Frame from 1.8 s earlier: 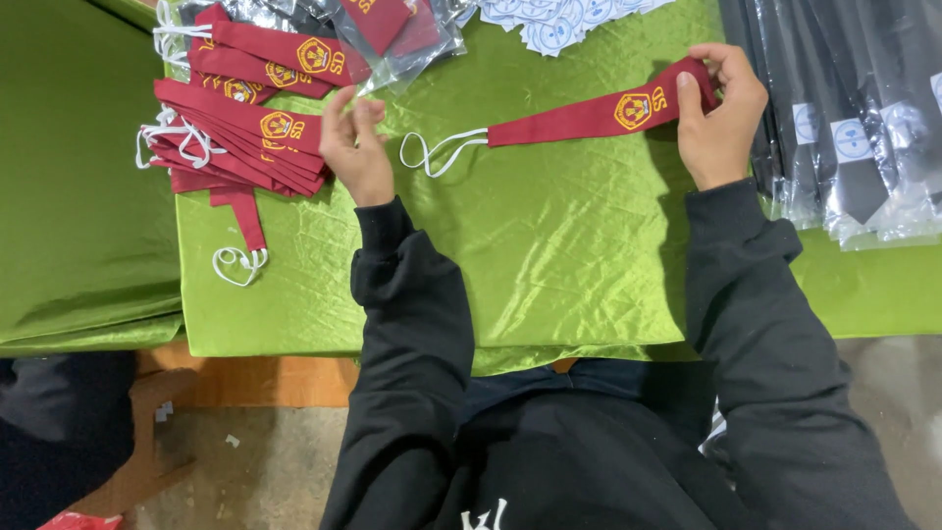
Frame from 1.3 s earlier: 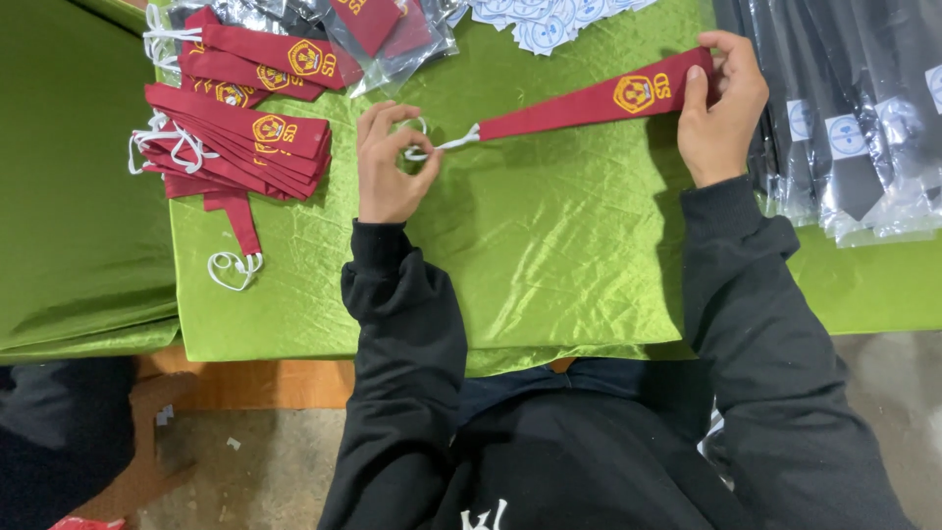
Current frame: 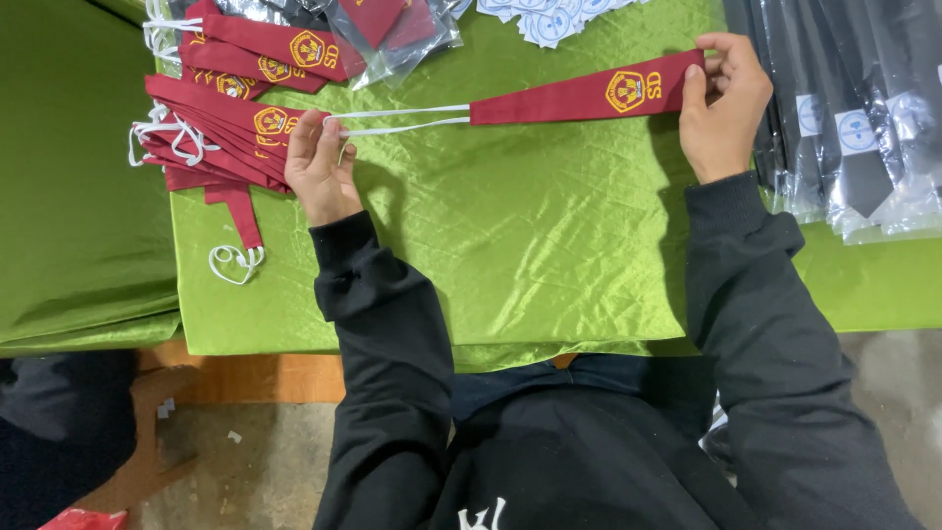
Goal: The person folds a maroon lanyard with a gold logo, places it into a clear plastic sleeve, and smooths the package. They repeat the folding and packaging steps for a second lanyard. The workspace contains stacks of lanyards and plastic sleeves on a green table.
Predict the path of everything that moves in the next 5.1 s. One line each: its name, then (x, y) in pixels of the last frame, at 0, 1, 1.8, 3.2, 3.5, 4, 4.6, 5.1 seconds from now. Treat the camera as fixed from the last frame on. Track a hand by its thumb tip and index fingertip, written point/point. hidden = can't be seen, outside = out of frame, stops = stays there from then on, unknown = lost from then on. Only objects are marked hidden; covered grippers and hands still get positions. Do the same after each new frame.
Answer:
maroon lanyard with gold logo and white loop: (583, 97) (570, 109) (568, 100) (564, 112) stops
left hand: (334, 124)/(318, 114) (334, 128)/(329, 115) (304, 132)/(308, 143) (532, 130)/(541, 97) (567, 141)/(520, 89) (567, 150)/(559, 96) (585, 157)/(560, 97) (543, 139)/(507, 95)
right hand: (696, 62)/(697, 49) (674, 71)/(675, 66) (679, 64)/(688, 54) (604, 106)/(601, 77) (574, 129)/(605, 69) (561, 140)/(570, 88) (578, 129)/(594, 77) (642, 101)/(667, 59)

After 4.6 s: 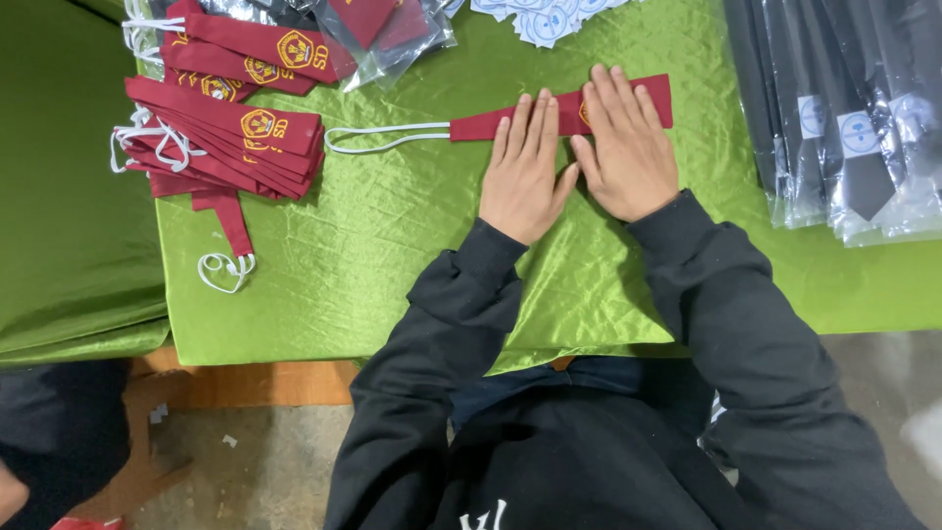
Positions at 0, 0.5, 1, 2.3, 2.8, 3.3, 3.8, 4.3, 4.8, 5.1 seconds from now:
maroon lanyard with gold logo and white loop: (567, 113) (560, 114) (557, 113) (550, 114) (545, 115) (546, 113) (552, 115) (547, 115) (540, 110) (535, 117)
left hand: (580, 163)/(554, 102) (537, 145)/(500, 100) (573, 179)/(565, 124) (551, 150)/(496, 112) (547, 151)/(497, 94) (577, 163)/(575, 111) (559, 160)/(545, 106) (542, 149)/(498, 101) (601, 188)/(592, 175) (557, 135)/(563, 144)
right hand: (573, 135)/(588, 81) (637, 105)/(663, 62) (573, 151)/(566, 109) (602, 127)/(621, 80) (561, 159)/(564, 103) (568, 162)/(569, 107) (567, 158)/(564, 104) (623, 114)/(646, 63) (599, 128)/(615, 132) (561, 175)/(560, 177)

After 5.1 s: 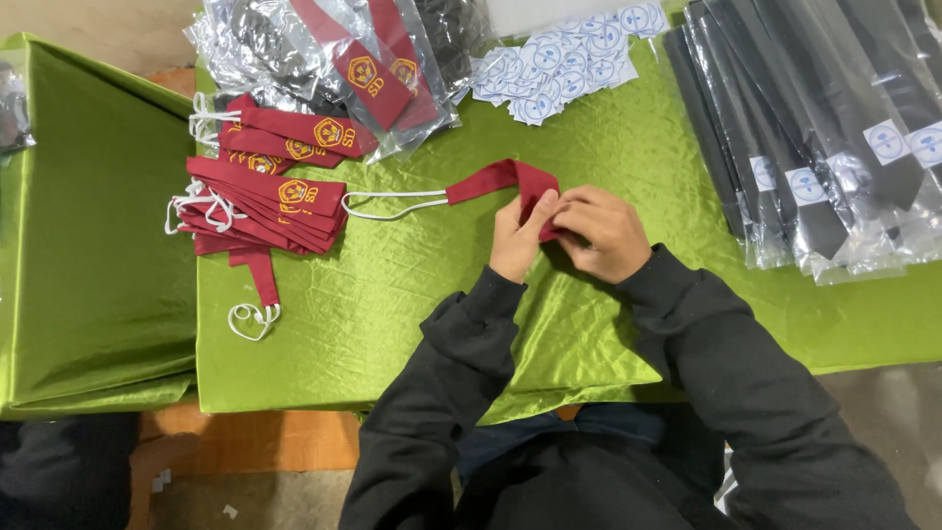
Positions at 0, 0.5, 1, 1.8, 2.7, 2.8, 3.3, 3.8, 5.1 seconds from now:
maroon lanyard with gold logo and white loop: (530, 181) (522, 184) (520, 184) (546, 182) (606, 173) (607, 199) (572, 203) (584, 251) (582, 240)
left hand: (549, 195)/(555, 203) (513, 189)/(545, 159) (523, 193)/(536, 160) (544, 197)/(565, 214) (565, 232)/(573, 221) (561, 237)/(575, 230) (501, 199)/(505, 228) (590, 237)/(578, 218) (568, 235)/(569, 241)
right hand: (555, 229)/(553, 229) (543, 216)/(556, 235) (579, 166)/(564, 206) (538, 223)/(553, 240) (586, 169)/(586, 154) (612, 150)/(589, 183) (604, 158)/(599, 180) (575, 179)/(571, 180) (606, 155)/(589, 163)

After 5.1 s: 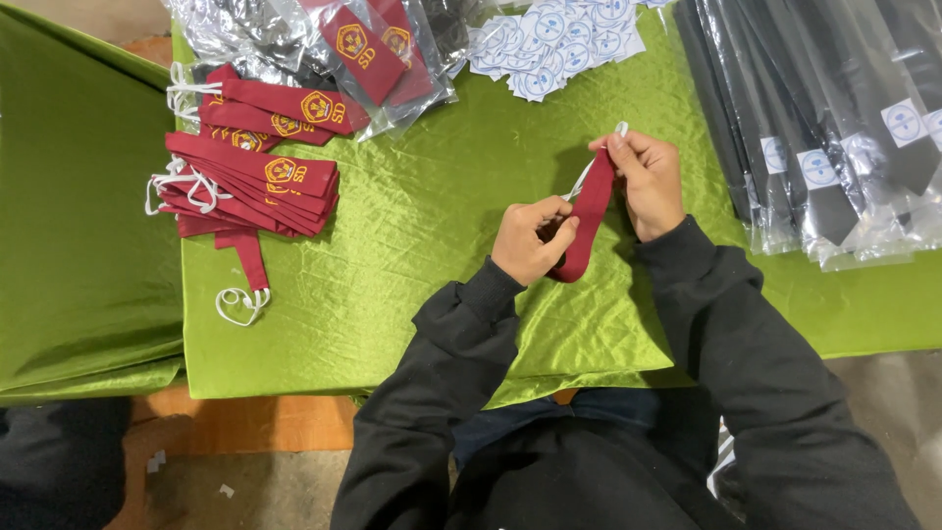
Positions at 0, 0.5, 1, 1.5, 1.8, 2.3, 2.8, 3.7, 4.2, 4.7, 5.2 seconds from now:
maroon lanyard with gold logo and white loop: (586, 224) (588, 207) (585, 226) (585, 223) (583, 227) (585, 226) (587, 226) (570, 216) (567, 218) (591, 201) (592, 188)
left hand: (572, 218)/(573, 225) (591, 223)/(583, 213) (601, 231)/(603, 227) (584, 227)/(574, 240) (588, 235)/(576, 245) (587, 236)/(577, 246) (588, 236)/(569, 247) (578, 210)/(556, 235) (581, 212)/(556, 236) (589, 221)/(570, 232) (589, 222)/(566, 234)
right hand: (614, 134)/(595, 142) (597, 146)/(585, 158) (595, 136)/(599, 198) (604, 136)/(596, 189) (633, 126)/(582, 183) (594, 143)/(577, 197) (588, 148)/(579, 178) (596, 154)/(601, 199) (574, 169)/(588, 201) (618, 131)/(572, 175) (560, 173)/(567, 185)

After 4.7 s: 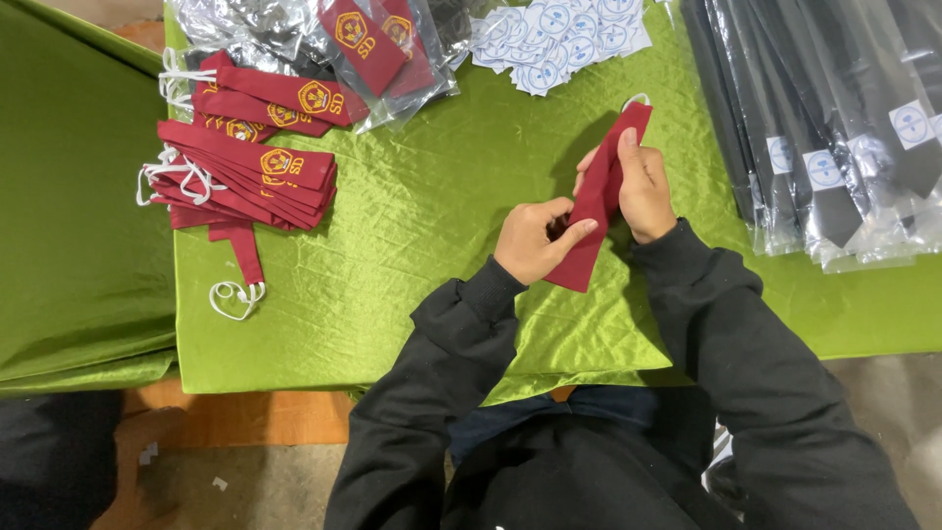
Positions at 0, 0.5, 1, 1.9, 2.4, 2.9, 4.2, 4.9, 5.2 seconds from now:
maroon lanyard with gold logo and white loop: (595, 199) (596, 185) (605, 172) (616, 137) (614, 134) (594, 132) (582, 133) (562, 137) (553, 145)
left hand: (592, 219)/(572, 230) (593, 220)/(568, 232) (593, 219)/(563, 233) (581, 211)/(571, 226) (576, 207)/(580, 218) (557, 197)/(573, 185) (541, 178)/(561, 190) (566, 193)/(573, 197) (552, 195)/(563, 181)
right hand: (624, 127)/(576, 171) (564, 169)/(570, 181) (601, 121)/(598, 160) (589, 140)/(579, 168) (579, 164)/(580, 178) (569, 168)/(577, 181) (569, 177)/(569, 195) (573, 198)/(549, 174) (568, 184)/(565, 199)

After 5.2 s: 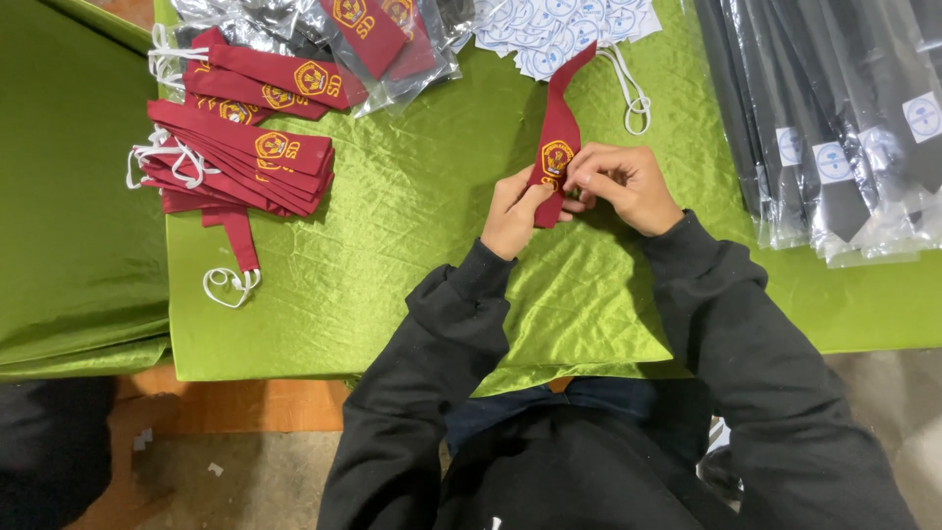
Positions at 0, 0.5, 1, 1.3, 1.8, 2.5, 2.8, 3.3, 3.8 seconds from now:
maroon lanyard with gold logo and white loop: (558, 132) (555, 125) (589, 140) (587, 151) (584, 173) (591, 201) (593, 205) (592, 201) (589, 187)
left hand: (555, 184)/(567, 170) (549, 171)/(558, 143) (580, 198)/(576, 137) (583, 199)/(576, 139) (574, 197)/(572, 144) (563, 217)/(593, 206) (565, 220)/(560, 234) (562, 219)/(588, 206) (568, 198)/(582, 194)
right hand: (573, 173)/(569, 188) (570, 166)/(572, 169) (568, 175)/(572, 167) (569, 165)/(570, 163) (568, 162)/(567, 155) (639, 112)/(623, 122) (637, 111)/(634, 107) (629, 116)/(610, 154) (605, 138)/(597, 157)

